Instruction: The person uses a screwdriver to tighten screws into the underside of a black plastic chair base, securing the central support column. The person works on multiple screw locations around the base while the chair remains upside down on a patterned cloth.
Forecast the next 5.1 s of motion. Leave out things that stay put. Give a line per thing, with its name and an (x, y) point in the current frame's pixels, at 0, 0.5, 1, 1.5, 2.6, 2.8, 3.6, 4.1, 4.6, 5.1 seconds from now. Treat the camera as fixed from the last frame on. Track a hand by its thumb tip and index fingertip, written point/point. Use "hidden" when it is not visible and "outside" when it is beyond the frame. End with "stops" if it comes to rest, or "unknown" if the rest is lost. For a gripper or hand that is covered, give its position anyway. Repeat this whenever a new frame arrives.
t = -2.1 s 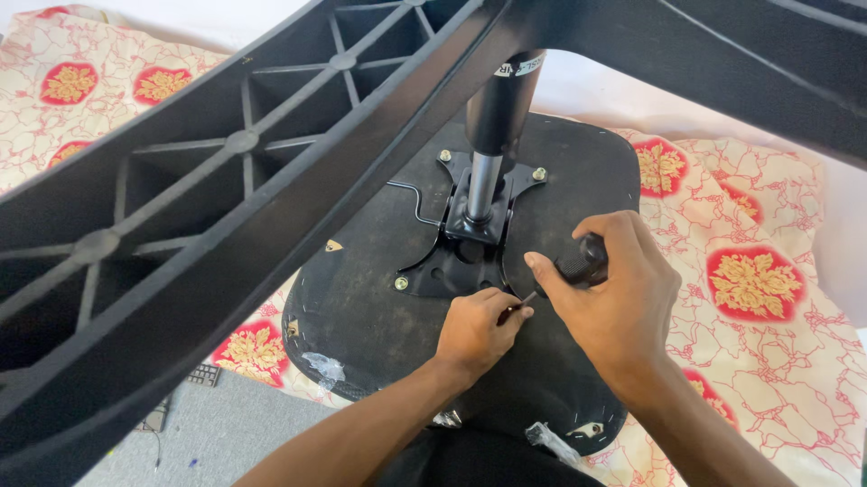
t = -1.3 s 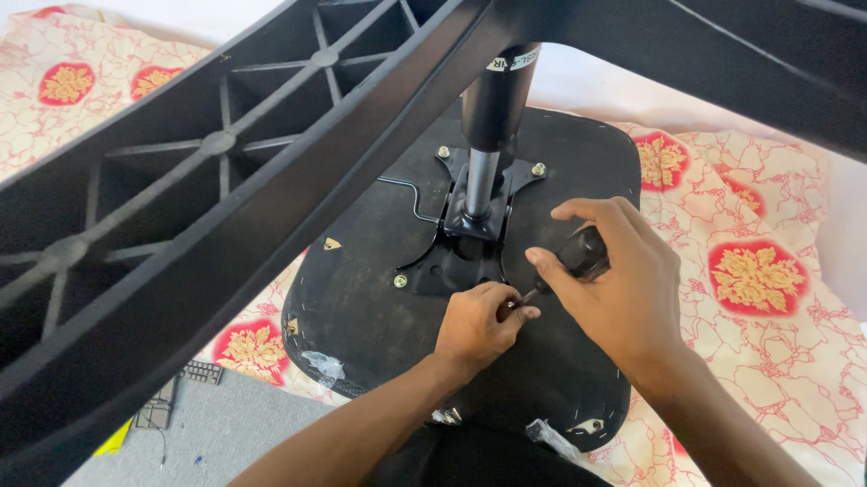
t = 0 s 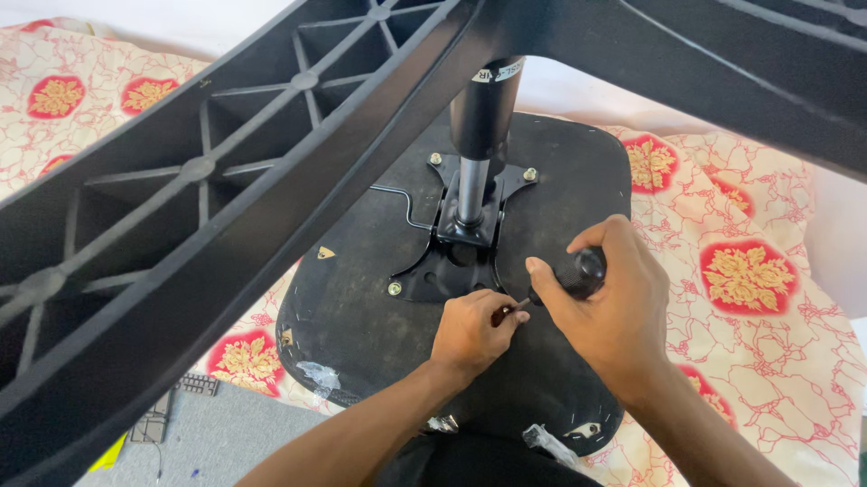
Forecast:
black-handled screwdriver: (572, 277) (556, 256) (564, 259) (556, 252) (558, 257) (550, 258) (562, 258) (543, 244) (559, 257) (567, 251)
right hand: (531, 260)/(582, 247) (542, 273)/(551, 212) (527, 268)/(570, 232) (535, 272)/(546, 209) (518, 267)/(556, 231) (528, 277)/(540, 208) (527, 255)/(569, 236) (541, 267)/(542, 202) (525, 270)/(578, 227) (525, 259)/(566, 220)

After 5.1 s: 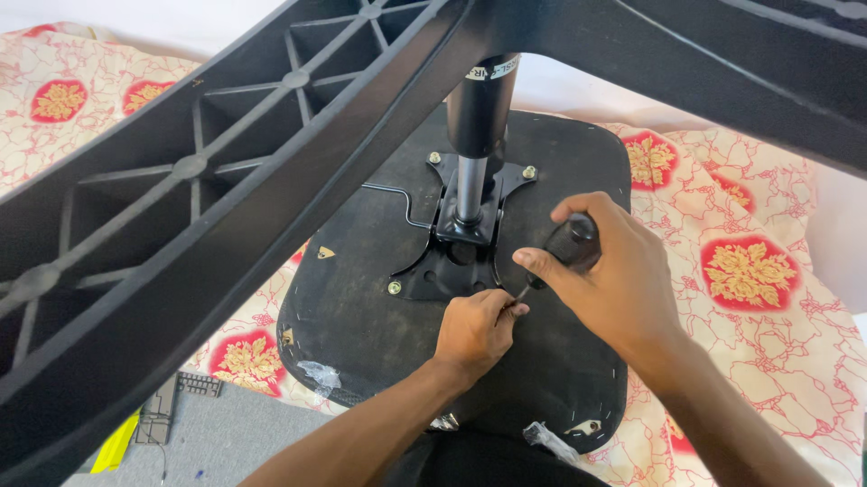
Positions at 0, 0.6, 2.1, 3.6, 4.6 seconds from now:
black-handled screwdriver: (564, 248) (553, 254) (538, 256) (549, 265) (560, 262)
right hand: (521, 256)/(563, 216) (527, 274)/(543, 228) (526, 278)/(540, 226) (519, 289)/(510, 271) (531, 219)/(534, 261)

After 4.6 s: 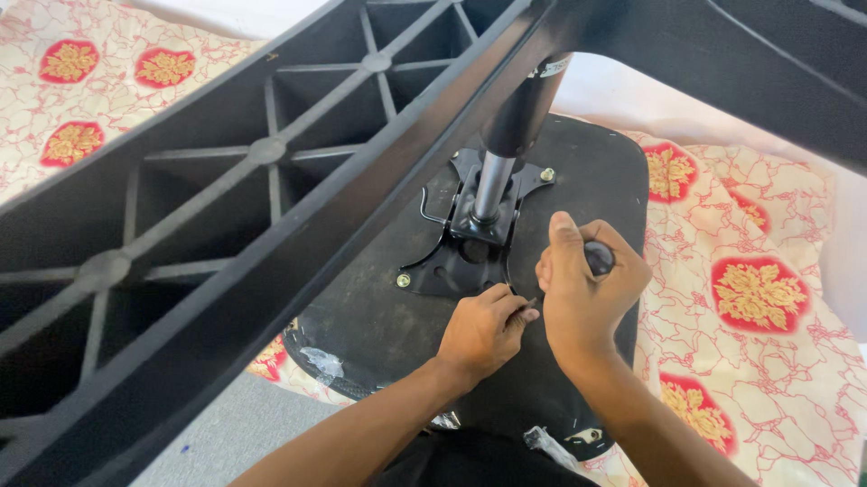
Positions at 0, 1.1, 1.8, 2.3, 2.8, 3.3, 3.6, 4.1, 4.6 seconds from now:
black-handled screwdriver: (585, 264) (566, 285) (558, 287) (555, 294) (552, 284) (559, 260) (542, 252) (549, 253) (578, 259)
right hand: (558, 218)/(559, 261) (555, 227)/(596, 272) (553, 221)/(572, 273) (583, 216)/(577, 270) (570, 206)/(575, 254) (560, 308)/(533, 283) (506, 285)/(528, 290) (510, 247)/(535, 278) (551, 232)/(558, 272)

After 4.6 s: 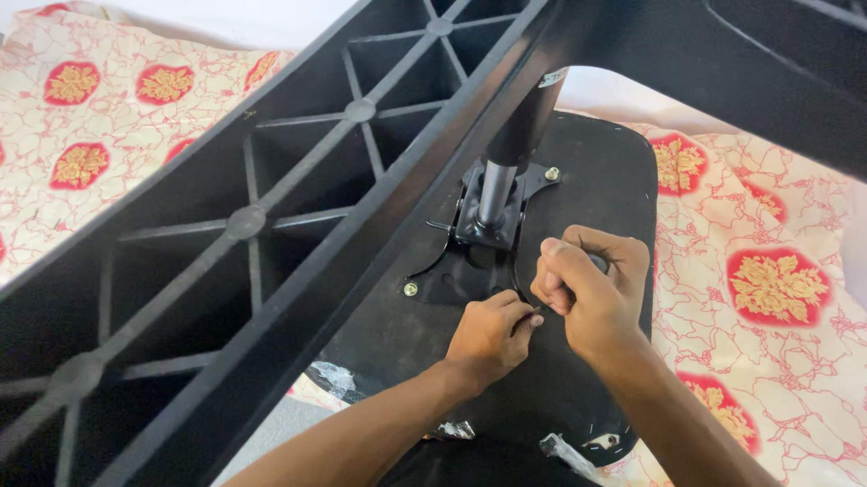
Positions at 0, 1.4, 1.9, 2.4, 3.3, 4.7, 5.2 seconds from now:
black-handled screwdriver: (583, 271) (569, 260) (575, 273) (573, 271) (568, 281) (594, 270) (563, 240)
right hand: (553, 243)/(562, 285) (564, 271)/(577, 288) (540, 244)/(586, 272) (551, 227)/(578, 269) (564, 226)/(564, 268) (602, 202)/(608, 251) (586, 175)/(582, 220)

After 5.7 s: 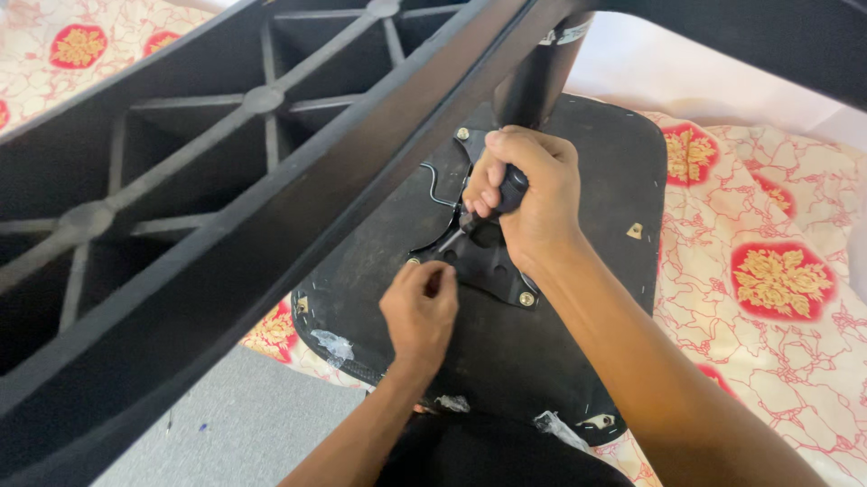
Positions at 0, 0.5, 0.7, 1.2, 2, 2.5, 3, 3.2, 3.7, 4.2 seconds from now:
black-handled screwdriver: (493, 200) (442, 207) (438, 206) (420, 212) hidden hidden hidden hidden hidden hidden
left hand: (450, 268)/(445, 267) (416, 262)/(409, 253) stops
right hand: (498, 137)/(506, 179) (436, 154)/(446, 187) (427, 155)/(435, 187) (412, 157)/(412, 191) (392, 184)/(397, 203) (399, 204)/(397, 206) (398, 199)/(405, 203) (397, 207)/(402, 211) (418, 184)/(424, 187) (383, 210)/(389, 210)

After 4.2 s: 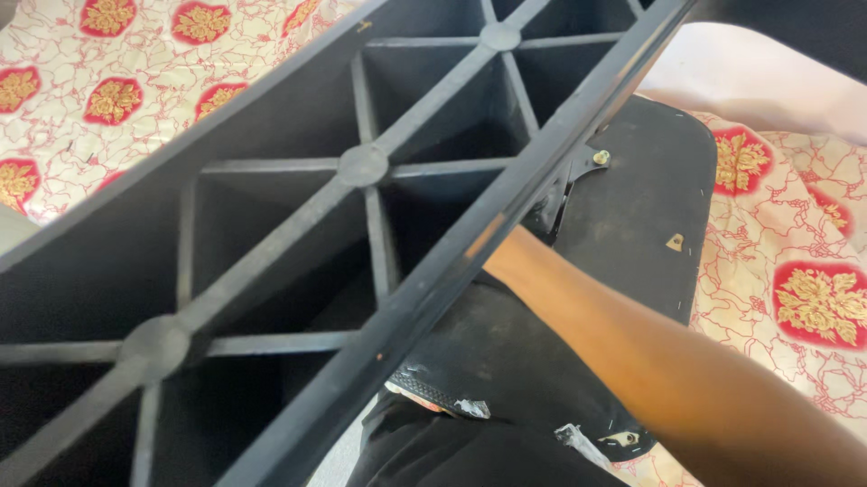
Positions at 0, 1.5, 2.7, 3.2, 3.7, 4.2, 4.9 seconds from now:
black-handled screwdriver: hidden (525, 213) (565, 218) (528, 215) (518, 258) (458, 282) (412, 273)
black star-shaped chair base: (684, 7) (684, 7) outside outside outside outside outside
left hand: (450, 261)/(438, 259) (459, 278)/(449, 272) (451, 277)/(444, 283) (449, 279)/(445, 282) (444, 283)/(442, 277) (446, 282)/(440, 271) (421, 278)/(416, 267)
right hand: (417, 207)/(423, 207) (534, 155)/(533, 180) (705, 79)/(581, 175) (658, 59)/(557, 166) (595, 134)/(539, 216) (473, 229)/(462, 246) (409, 257)/(390, 250)

